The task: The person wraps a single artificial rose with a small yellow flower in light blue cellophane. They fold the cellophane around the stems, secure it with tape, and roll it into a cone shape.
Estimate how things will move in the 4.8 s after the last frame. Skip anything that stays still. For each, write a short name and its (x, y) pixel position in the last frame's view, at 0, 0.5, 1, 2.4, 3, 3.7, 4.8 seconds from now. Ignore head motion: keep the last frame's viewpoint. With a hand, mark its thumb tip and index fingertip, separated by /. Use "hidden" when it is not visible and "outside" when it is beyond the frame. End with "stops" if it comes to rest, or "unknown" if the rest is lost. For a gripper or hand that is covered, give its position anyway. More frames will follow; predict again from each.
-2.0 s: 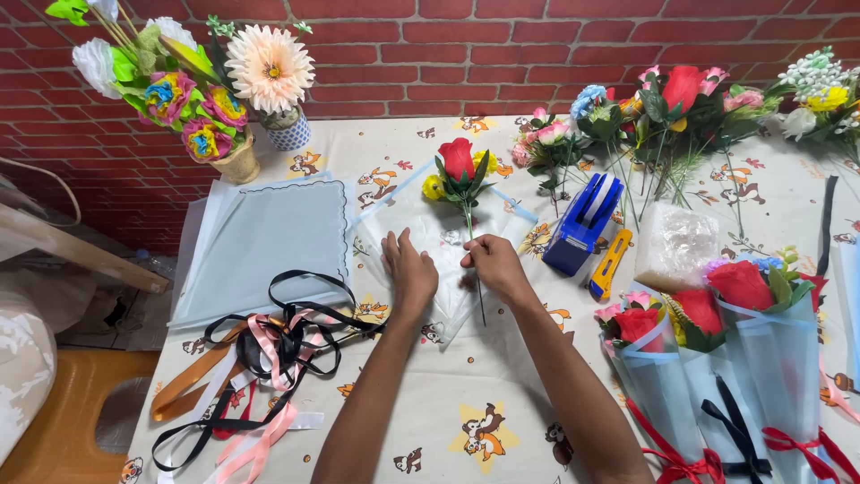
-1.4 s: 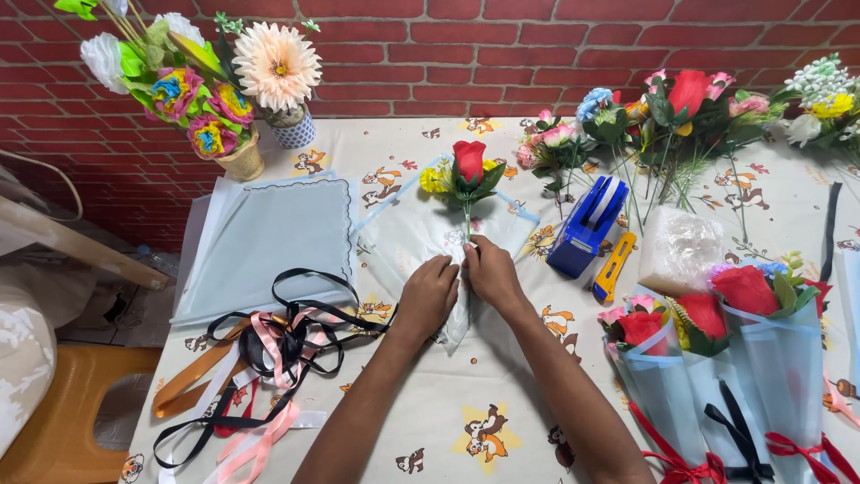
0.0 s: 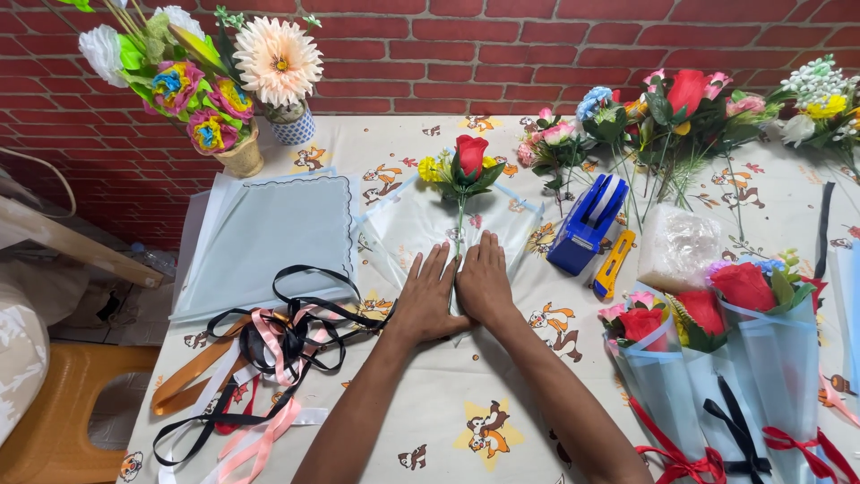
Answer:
left hand: (477, 321)/(460, 258) (477, 322)/(456, 253) (460, 279)/(448, 247) (445, 254)/(440, 241) (446, 225)/(431, 200) (459, 241)/(456, 229) (433, 246)/(442, 224)
right hand: (465, 269)/(475, 248) (456, 267)/(472, 240) (457, 262)/(471, 235) (466, 262)/(469, 235) (467, 263)/(468, 234) (465, 262)/(462, 235) (455, 243)/(460, 229)

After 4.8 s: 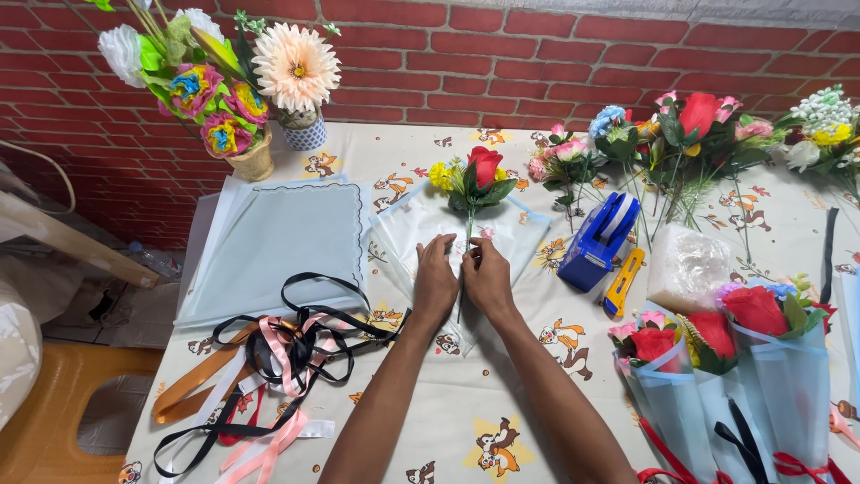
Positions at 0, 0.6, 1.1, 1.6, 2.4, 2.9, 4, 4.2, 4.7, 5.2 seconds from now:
red artificial rose with small yellow flower: (476, 183) (463, 176) (462, 179) (466, 176) (464, 176) stops
left hand: (445, 258)/(454, 236) (455, 254)/(462, 237) (457, 260)/(465, 241) (460, 265)/(466, 241) (465, 269)/(469, 243) (467, 269)/(468, 242) (469, 272)/(468, 236) (469, 276)/(469, 238) (471, 289)/(468, 240) (474, 296)/(468, 238)
right hand: (466, 256)/(471, 242) (461, 249)/(463, 235) (462, 251)/(465, 240) (465, 257)/(471, 237) (469, 262)/(473, 240) (470, 263)/(474, 246) (491, 279)/(495, 266) (509, 290)/(513, 282) (589, 251)/(583, 262) (596, 250)/(594, 252)

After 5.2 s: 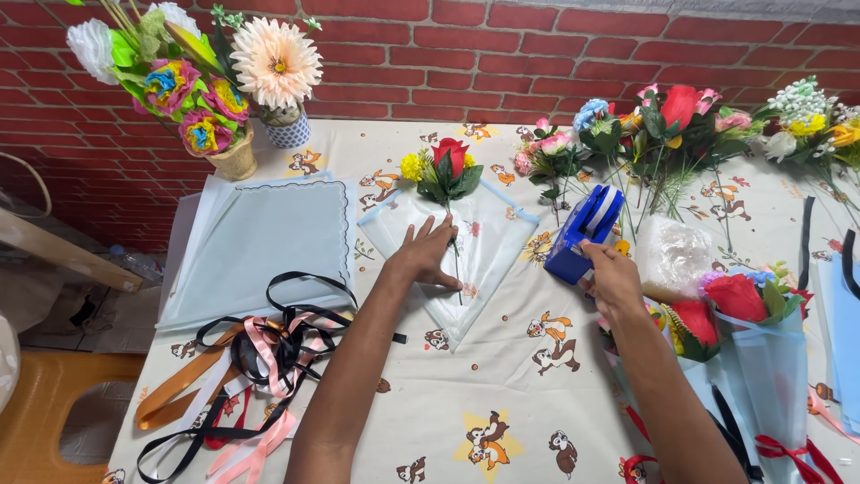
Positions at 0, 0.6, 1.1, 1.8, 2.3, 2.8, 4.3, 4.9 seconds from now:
left hand: (463, 290)/(456, 233) (463, 290)/(456, 232) (464, 290)/(456, 232) (464, 289)/(452, 215) unknown
right hand: (582, 242)/(580, 244) (579, 249)/(578, 260) (580, 272)/(581, 274) (463, 244)/(460, 224) (455, 238)/(458, 220) (455, 238)/(467, 213) (461, 246)/(474, 230) (466, 240)/(474, 231)

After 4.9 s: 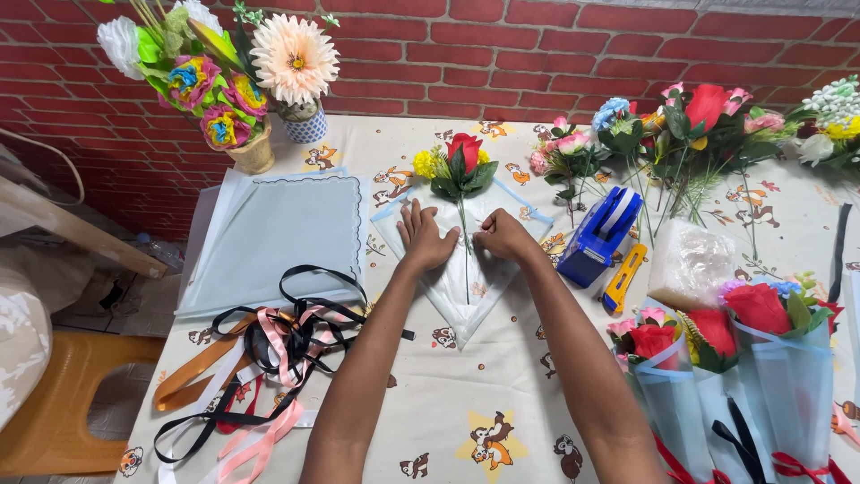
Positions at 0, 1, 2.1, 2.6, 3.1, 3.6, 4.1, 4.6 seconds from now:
left hand: (458, 231)/(436, 213) (463, 239)/(427, 205) (467, 238)/(427, 200) (457, 241)/(426, 197) (467, 237)/(426, 198) (460, 231)/(428, 195) (453, 223)/(440, 201) (486, 288)/(475, 279)
right hand: (477, 238)/(485, 229) (469, 242)/(486, 229) (469, 241)/(485, 228) (476, 241)/(484, 229) (471, 240)/(484, 230) (478, 237)/(486, 229) (507, 217)/(506, 214) (537, 247)/(517, 233)

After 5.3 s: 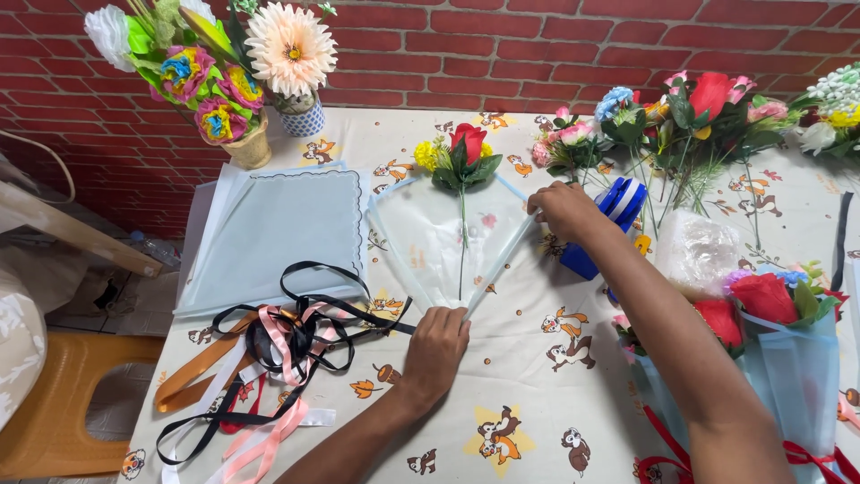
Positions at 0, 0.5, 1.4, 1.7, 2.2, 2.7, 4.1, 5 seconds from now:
left hand: (468, 325)/(467, 312) (461, 318)/(458, 312) (461, 322)/(452, 316) (461, 326)/(443, 315) (449, 342)/(473, 307) (462, 341)/(460, 334) (446, 327)/(480, 279) (462, 309)/(489, 261)
right hand: (551, 219)/(531, 217) (530, 202)/(532, 206) (533, 201)/(523, 192) (524, 195)/(521, 186) (524, 198)/(521, 189) (525, 197)/(520, 192) (524, 198)/(519, 191) (545, 188)/(537, 183)

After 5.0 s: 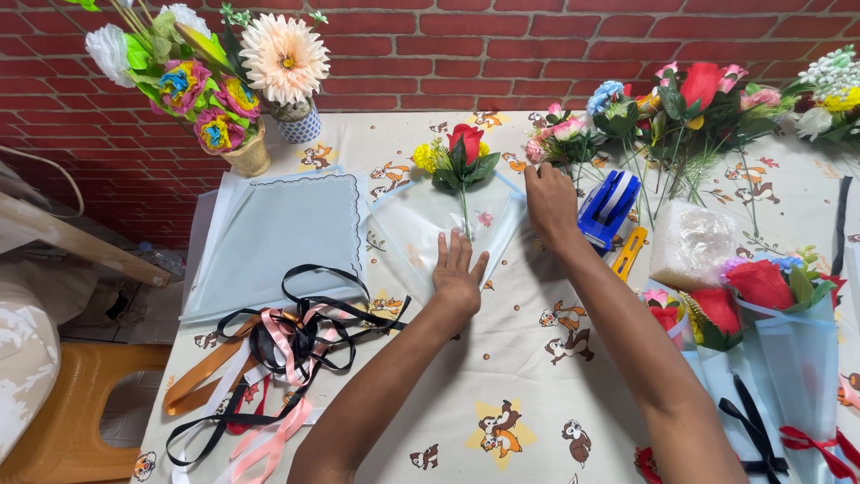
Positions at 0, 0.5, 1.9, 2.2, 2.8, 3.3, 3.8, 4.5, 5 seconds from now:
right hand: (539, 183)/(531, 178) (539, 258)/(539, 255) (596, 226)/(596, 227) (602, 230)/(600, 233) (592, 247)/(593, 248) (583, 260)/(583, 255) (509, 261)/(507, 254) (487, 237)/(488, 235) (486, 240)/(487, 238)

